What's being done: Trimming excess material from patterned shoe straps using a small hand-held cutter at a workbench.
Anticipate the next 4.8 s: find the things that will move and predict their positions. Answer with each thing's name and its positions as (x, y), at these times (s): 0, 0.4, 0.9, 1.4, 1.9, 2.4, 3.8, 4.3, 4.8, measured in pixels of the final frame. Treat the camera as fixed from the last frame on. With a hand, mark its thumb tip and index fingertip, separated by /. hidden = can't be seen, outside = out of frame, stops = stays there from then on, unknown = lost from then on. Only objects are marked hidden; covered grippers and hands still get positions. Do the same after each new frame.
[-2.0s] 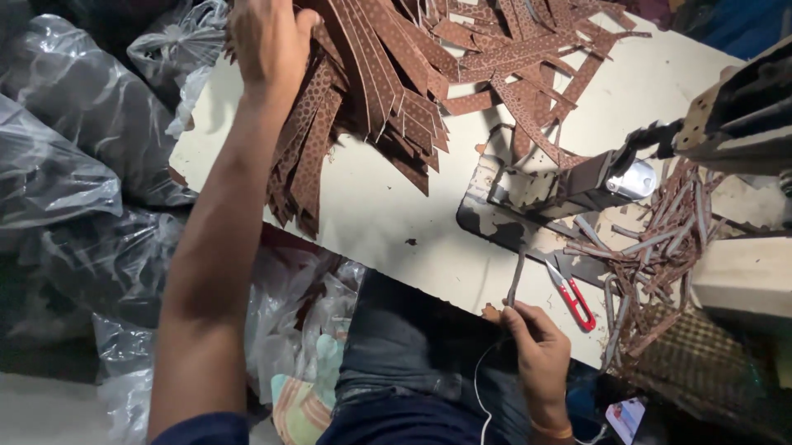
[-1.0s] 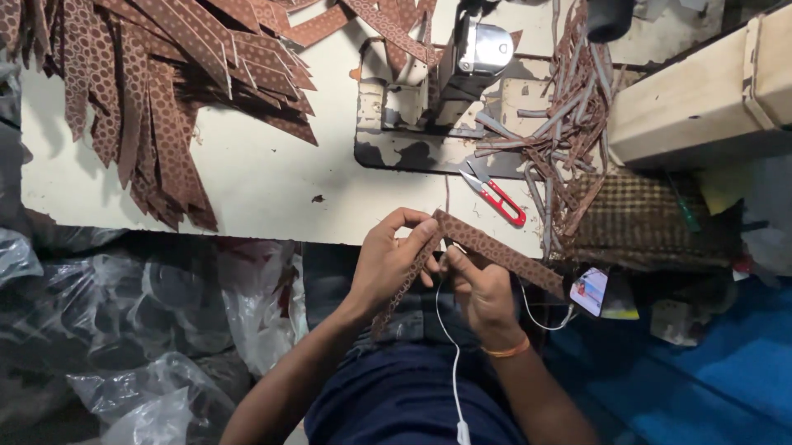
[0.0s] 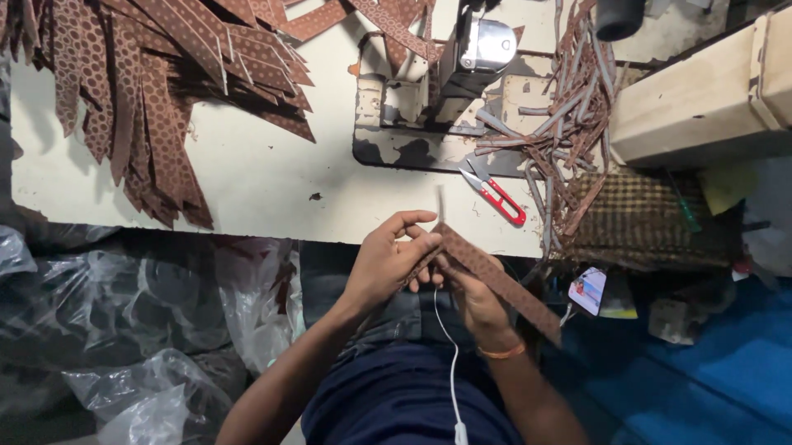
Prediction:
brown patterned shoe strap: (488, 272) (485, 265) (461, 249) (461, 265) (466, 272) (481, 288) (453, 23) (449, 1) outside
thin brown and grey strip: (441, 222) (434, 213) (447, 260) (456, 238) (456, 240) (466, 236) (425, 62) (423, 47) (439, 29)
left hand: (432, 239)/(433, 218) (431, 233)/(440, 229) (429, 231)/(436, 218) (448, 275)/(450, 246) (443, 270)/(450, 246) (449, 269)/(443, 256) (448, 46)/(436, 24) (445, 39)/(436, 18) (451, 28)/outside
right hand: (445, 256)/(433, 248) (438, 253)/(424, 259) (467, 284)/(453, 267) (458, 256)/(458, 251) (459, 251)/(463, 244) (468, 230)/(488, 211) (457, 92)/(470, 47) (458, 73)/(471, 32) (473, 41)/outside

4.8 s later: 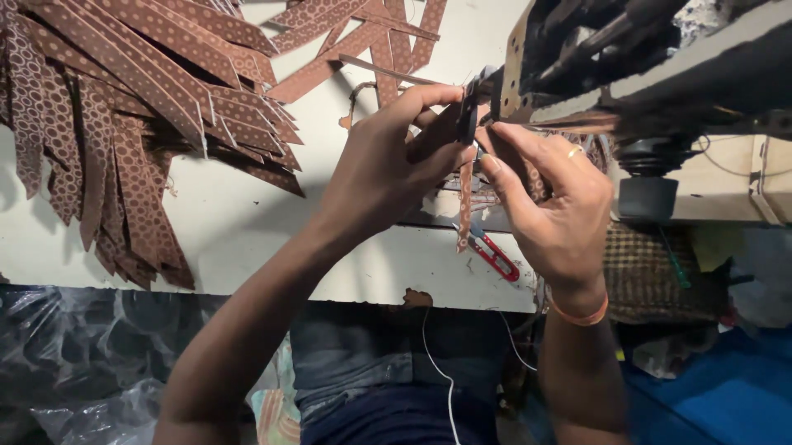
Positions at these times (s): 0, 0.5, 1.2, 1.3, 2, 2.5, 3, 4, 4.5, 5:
red thread snips: (490, 252) (490, 252) (487, 238) (482, 234) (441, 196) (447, 218) (462, 227) (471, 226) stops
brown patterned shoe strap: (488, 142) (506, 133) (504, 247) (504, 247) (504, 247) (504, 247) (536, 187) (438, 94) (447, 79) (457, 8)
thin brown and grey strip: (465, 198) (486, 163) (522, 181) (522, 181) (522, 181) (522, 181) (500, 58) (470, 49) (477, 34) hidden
brown patterned shoe strap: (384, 68) (384, 68) (384, 68) (384, 68) (394, 121) (284, 170) hidden hidden hidden hidden
left hand: (466, 148)/(461, 91) (442, 156)/(458, 129) (401, 179)/(392, 151) (405, 122)/(346, 80) (374, 200)/(366, 188) (257, 275)/(249, 255) (445, 135)/(453, 144) (465, 163)/(461, 109) (452, 147)/(453, 111) (448, 30)/(452, 59)
right hand: (488, 160)/(502, 122) (523, 183)/(545, 150) (487, 259)/(492, 245) (501, 259)/(499, 250) (447, 204)/(419, 215) (453, 237)/(435, 243) (481, 259)/(489, 237) (535, 198)/(541, 159) unknown

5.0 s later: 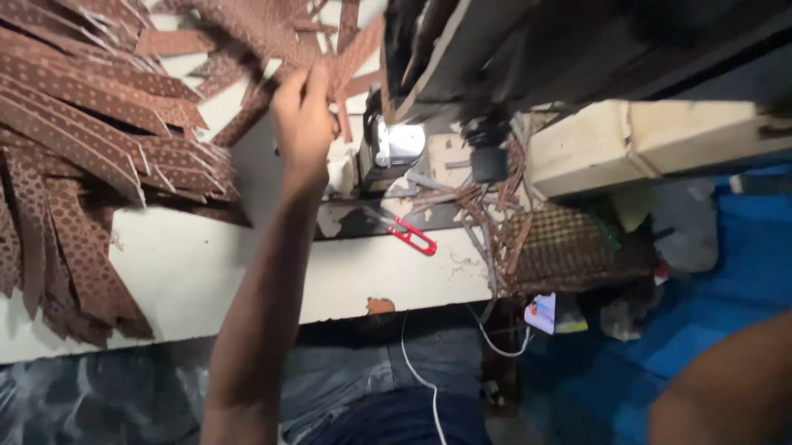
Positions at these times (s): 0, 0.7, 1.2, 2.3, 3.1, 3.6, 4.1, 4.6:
red thread snips: (407, 232) (407, 232) (385, 243) (392, 273) (373, 311) (389, 298) (417, 259) (434, 243)
brown patterned shoe strap: (309, 56) (290, 145) stops
thin brown and grey strip: hidden hidden (355, 262) (363, 283) (362, 277) (364, 280) (361, 276) (356, 282)
left hand: (321, 72)/(333, 96) (372, 250)/(382, 252) (344, 290)/(356, 279) (335, 310)/(319, 320) (336, 309)/(324, 322) (335, 310)/(323, 323) (334, 309)/(321, 323) (363, 344)/(358, 336)
right hand: (716, 278)/(711, 254) (487, 144)/(486, 142) (392, 257)/(398, 244) (392, 290)/(398, 287) (383, 315)/(388, 312) (386, 308)/(391, 306) (414, 279)/(420, 276) (359, 296)/(360, 291)

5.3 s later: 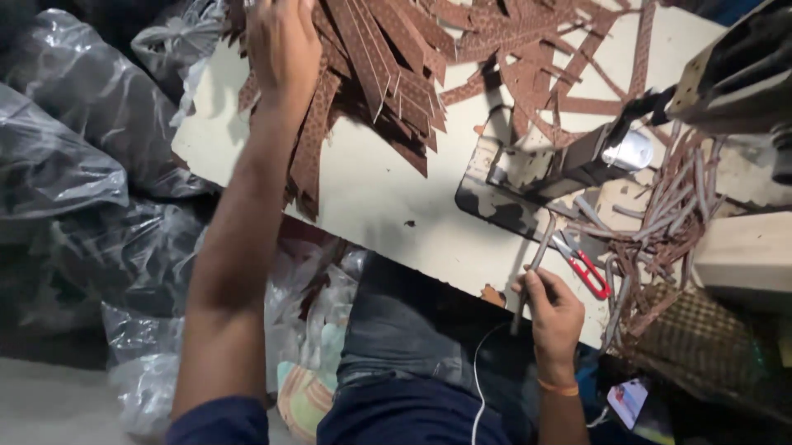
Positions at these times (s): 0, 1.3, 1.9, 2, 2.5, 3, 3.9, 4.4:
thin brown and grey strip: (535, 266) (525, 282) (551, 316) (549, 317) (547, 314) (536, 277) (558, 202) (576, 196)
brown patterned shoe strap: hidden (588, 340) (576, 369) (574, 369) (572, 372) (534, 306) (632, 134) (652, 118)
left hand: outside (525, 288)/(526, 282) (530, 351)/(538, 331) (528, 351)/(535, 332) (533, 350)/(529, 334) (531, 310)/(526, 295) (606, 146)/(593, 122) (611, 142)/(613, 111)
right hand: (529, 278)/(526, 271) (523, 344)/(522, 330) (563, 331)/(560, 319) (559, 330)/(556, 319) (560, 306)/(583, 302) (548, 314)/(558, 294) (605, 179)/(631, 147) (625, 152)/(648, 125)

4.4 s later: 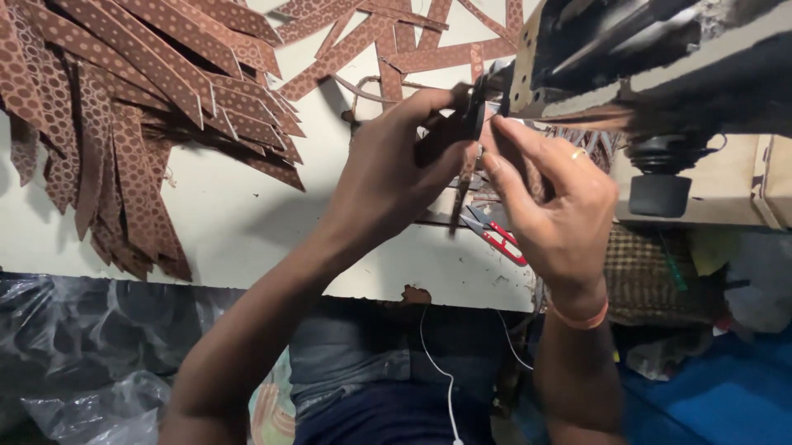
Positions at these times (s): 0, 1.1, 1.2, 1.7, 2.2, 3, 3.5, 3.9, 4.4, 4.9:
red thread snips: (497, 239) hidden hidden hidden (441, 207) (466, 255) (460, 254) stops
brown patterned shoe strap: (389, 68) hidden hidden (347, 68) (387, 111) hidden hidden hidden hidden hidden
thin brown and grey strip: (460, 195) (483, 114) (483, 114) (483, 114) (483, 114) (543, 129) (487, 53) (466, 60) (466, 49) (483, 40)
brown patterned shoe strap: (491, 142) (521, 234) (521, 234) (521, 234) (521, 234) (548, 234) (441, 124) (440, 98) (440, 84) (473, 52)
left hand: (471, 146)/(464, 103) (470, 208)/(438, 139) (448, 197)/(415, 128) (392, 120)/(371, 107) (394, 199)/(394, 183) (473, 118)/(477, 117) (456, 190)/(469, 145) (471, 175)/(475, 123) (471, 163)/(465, 106) (494, 69)/(480, 111)
right hand: (489, 155)/(504, 118) (471, 254)/(486, 232) (465, 242)/(478, 220) (515, 241)/(516, 226) (453, 186)/(429, 203) (467, 262)/(475, 247) (514, 200)/(503, 140) (465, 197)/(513, 124) (677, 227)/(718, 189) outside

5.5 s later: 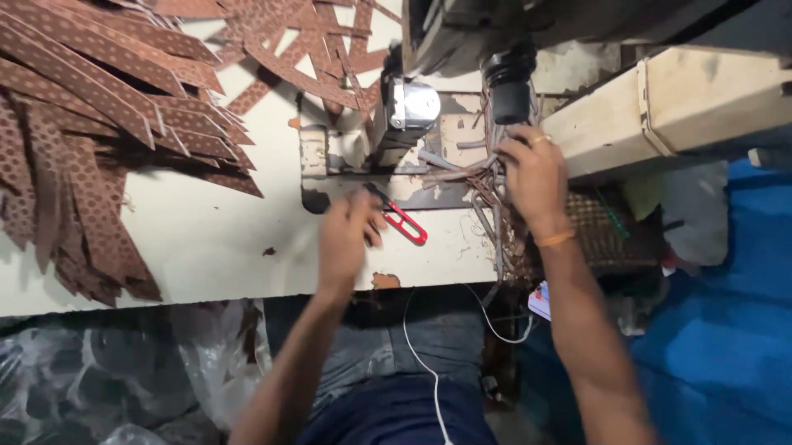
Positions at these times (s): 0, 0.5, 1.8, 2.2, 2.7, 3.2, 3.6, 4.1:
red thread snips: (398, 218) (398, 218) (368, 280) (389, 277) (381, 284) (393, 264) (391, 264) (359, 278)
thin brown and grey strip: hidden (492, 240) (384, 234) (384, 237) (383, 234) (380, 234) (379, 234) (385, 230)
left hand: (362, 195)/(377, 206) (466, 267)/(468, 251) (354, 264)/(341, 264) stops
right hand: (510, 155)/(503, 139) (498, 238)/(502, 228) (383, 281)/(390, 276) (402, 273)/(406, 271) (399, 279)/(403, 276) (409, 264)/(413, 261) (405, 267)/(408, 262) (387, 271)/(391, 266)

